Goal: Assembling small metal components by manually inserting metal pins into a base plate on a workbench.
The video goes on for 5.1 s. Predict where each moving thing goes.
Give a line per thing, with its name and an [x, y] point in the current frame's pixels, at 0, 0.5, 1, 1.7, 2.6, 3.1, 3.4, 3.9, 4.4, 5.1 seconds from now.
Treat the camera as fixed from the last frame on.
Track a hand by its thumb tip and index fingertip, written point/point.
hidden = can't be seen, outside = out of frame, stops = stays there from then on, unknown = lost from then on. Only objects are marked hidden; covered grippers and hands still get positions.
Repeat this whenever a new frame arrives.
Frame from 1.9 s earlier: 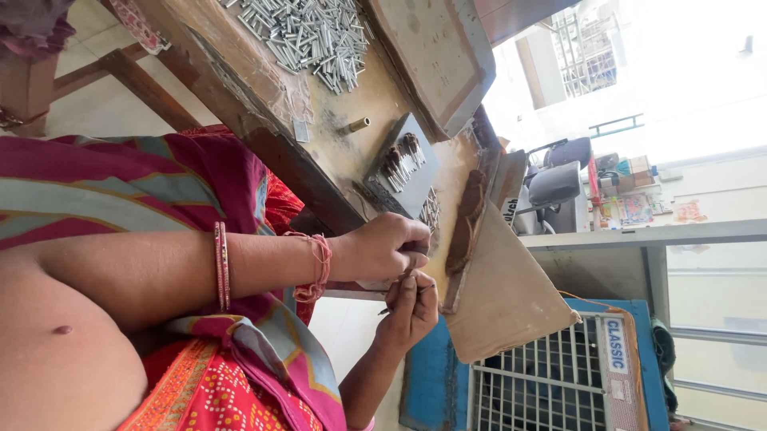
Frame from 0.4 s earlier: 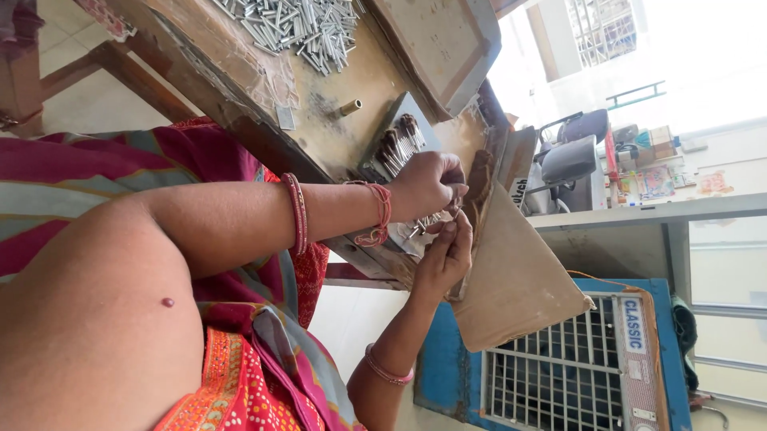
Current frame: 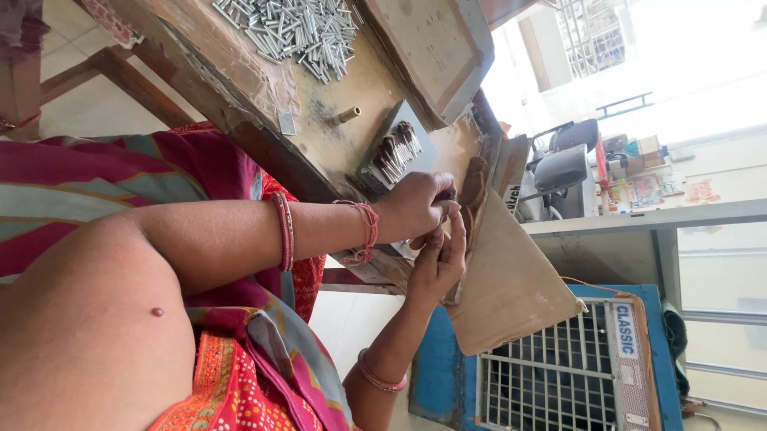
small silver metal ferrule: [451, 211] [432, 244] [456, 263] [436, 264] [403, 259] hidden hidden hidden hidden hidden
small silver metal ferrule: hidden hidden hidden hidden hidden hidden [428, 231] [446, 230] [437, 231] [430, 234]
left hand: [454, 207]/[446, 204] [441, 238]/[441, 227] [440, 242]/[434, 230] [428, 250]/[427, 243] [401, 250]/[400, 240] [392, 212]/[400, 202] [382, 172]/[405, 147] [443, 228]/[441, 210] [433, 218]/[437, 216] [435, 214]/[437, 208]
right hand: [438, 231]/[452, 209] [435, 247]/[433, 248] [432, 253]/[434, 254] [421, 266]/[417, 261] [389, 266]/[386, 268] [422, 224]/[424, 230] [424, 226]/[428, 228] [440, 224]/[442, 228] [432, 235]/[433, 231] [429, 246]/[431, 233]

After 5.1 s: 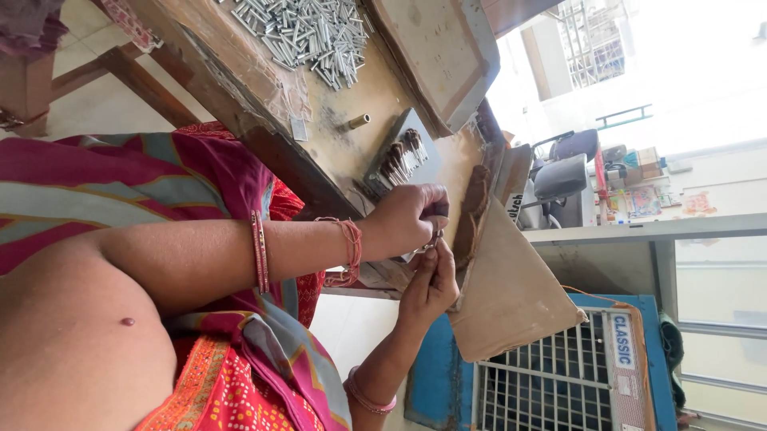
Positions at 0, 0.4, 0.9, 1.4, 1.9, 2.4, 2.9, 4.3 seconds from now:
bundle of dark brown bristles: hidden hidden [397, 303] [394, 304] [387, 306] [380, 307] [377, 310] [415, 290]
small silver metal ferrule: [434, 239] [427, 240] [426, 265] [421, 270] [419, 269] [410, 264] [417, 269] hidden
left hand: [440, 220]/[442, 213] [433, 233]/[436, 220] [428, 255]/[431, 246] [430, 264]/[427, 256] [430, 263]/[426, 251] [412, 265]/[409, 254] [407, 257]/[406, 244] [431, 242]/[437, 235]
right hand: [433, 251]/[435, 238] [419, 261]/[429, 242] [425, 271]/[424, 274] [421, 276]/[414, 275] [416, 274]/[411, 277] [408, 272]/[403, 269] [400, 271]/[397, 268] [447, 238]/[433, 244]

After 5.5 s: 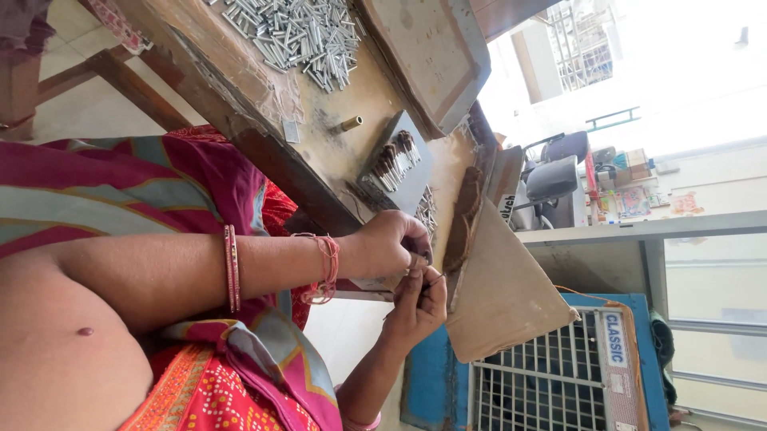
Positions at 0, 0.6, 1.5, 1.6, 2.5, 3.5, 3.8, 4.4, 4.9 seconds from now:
small silver metal ferrule: [436, 277] [433, 280] [403, 266] hidden hidden hidden hidden hidden hidden
small silver metal ferrule: hidden hidden hidden hidden [420, 242] [432, 272] [437, 281] [400, 270] [405, 268]
left hand: [420, 262]/[421, 253] [425, 267]/[426, 257] [392, 258]/[398, 251] [385, 231]/[404, 226] [433, 227]/[425, 229] [418, 267]/[422, 258] [418, 260]/[416, 255] [421, 258]/[420, 249] [415, 262]/[412, 252]
right hand: [419, 271]/[416, 269] [418, 276]/[412, 276] [421, 276]/[410, 276] [425, 267]/[421, 273] [420, 251]/[421, 235] [416, 273]/[412, 274] [414, 274]/[413, 276] [397, 277]/[393, 274] [406, 277]/[401, 277]

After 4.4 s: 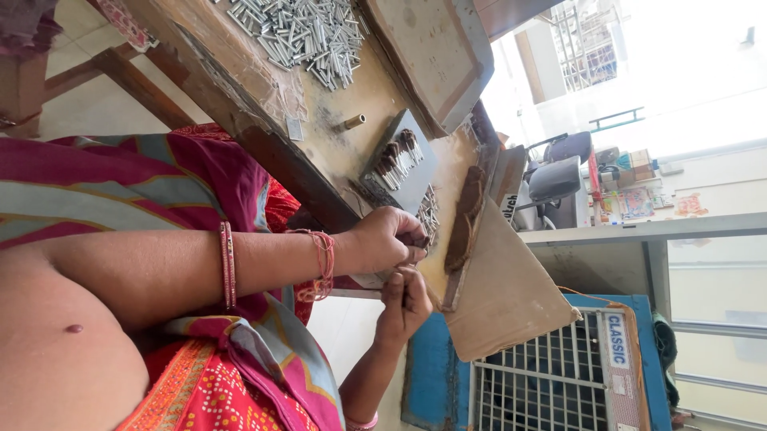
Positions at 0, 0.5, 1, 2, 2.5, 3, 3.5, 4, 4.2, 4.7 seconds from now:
left hand: [422, 256]/[421, 247] [417, 260]/[414, 250] [413, 266]/[414, 256] [411, 264]/[412, 253] [388, 230]/[399, 222] [395, 185]/[409, 156] [393, 264]/[397, 255] [422, 235]/[422, 229] [424, 241]/[421, 237] [412, 252]/[407, 244]
right hand: [399, 274]/[394, 272] [407, 275]/[402, 274] [410, 274]/[403, 276] [404, 277]/[399, 277] [427, 247]/[423, 251] [406, 248]/[406, 245] [396, 256]/[402, 241] [406, 270]/[411, 252] [408, 271]/[415, 252] [401, 270]/[411, 249]

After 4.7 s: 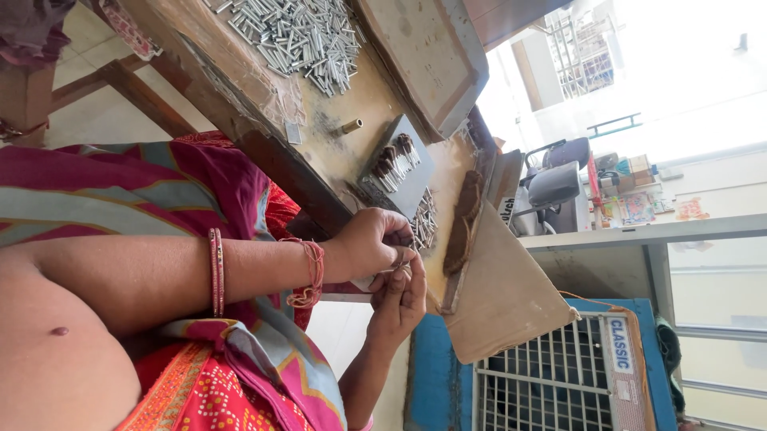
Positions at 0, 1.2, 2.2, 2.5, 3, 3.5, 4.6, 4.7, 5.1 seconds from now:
small silver metal ferrule: [404, 265] [410, 276] [421, 287] [400, 275] hidden hidden hidden hidden hidden
left hand: [411, 254]/[407, 247] [415, 263]/[415, 252] [406, 274]/[409, 261] [406, 267]/[405, 257] [391, 178]/[411, 170] [373, 250]/[393, 237] [415, 240]/[418, 235] [417, 237]/[416, 231] [409, 249]/[412, 241]
right hand: [400, 272]/[411, 251] [403, 280]/[392, 279] [406, 282]/[399, 280] [400, 281]/[391, 278] [423, 251]/[425, 250] [422, 248]/[424, 250] [409, 257]/[420, 234] [402, 263]/[415, 240] [408, 266]/[405, 267]

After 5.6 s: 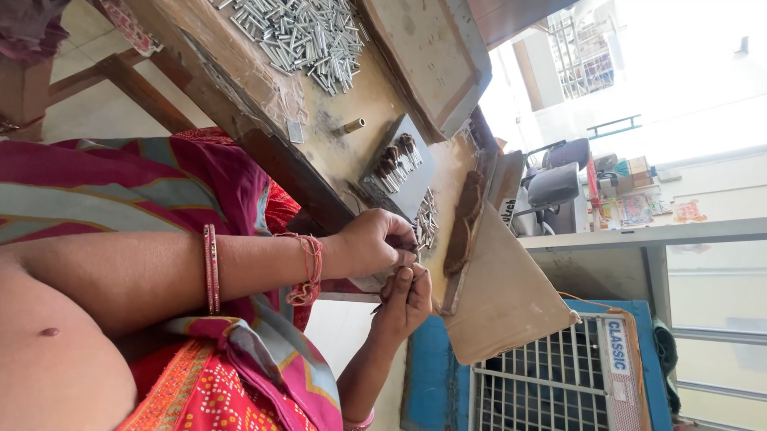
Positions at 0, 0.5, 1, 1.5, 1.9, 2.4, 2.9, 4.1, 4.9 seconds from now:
bundle of dark brown bristles: [378, 308] [379, 311] hidden hidden hidden [391, 307] hidden [384, 324] hidden
small silver metal ferrule: hidden hidden hidden hidden [419, 261] [424, 271] [423, 258] [435, 294] [409, 274]
left hand: [410, 261]/[410, 253] [415, 261]/[410, 252] [410, 257]/[406, 251] [402, 263]/[399, 250] [402, 174]/[418, 167] [416, 261]/[422, 242] [433, 248]/[430, 244] [420, 271]/[421, 264] [414, 279]/[410, 267]
right hand: [408, 271]/[401, 268] [402, 275]/[401, 274] [395, 275]/[388, 272] [398, 275]/[394, 268] [420, 266]/[422, 273] [418, 269]/[422, 270] [418, 271]/[417, 254] [414, 285]/[413, 287] [406, 284]/[402, 280]

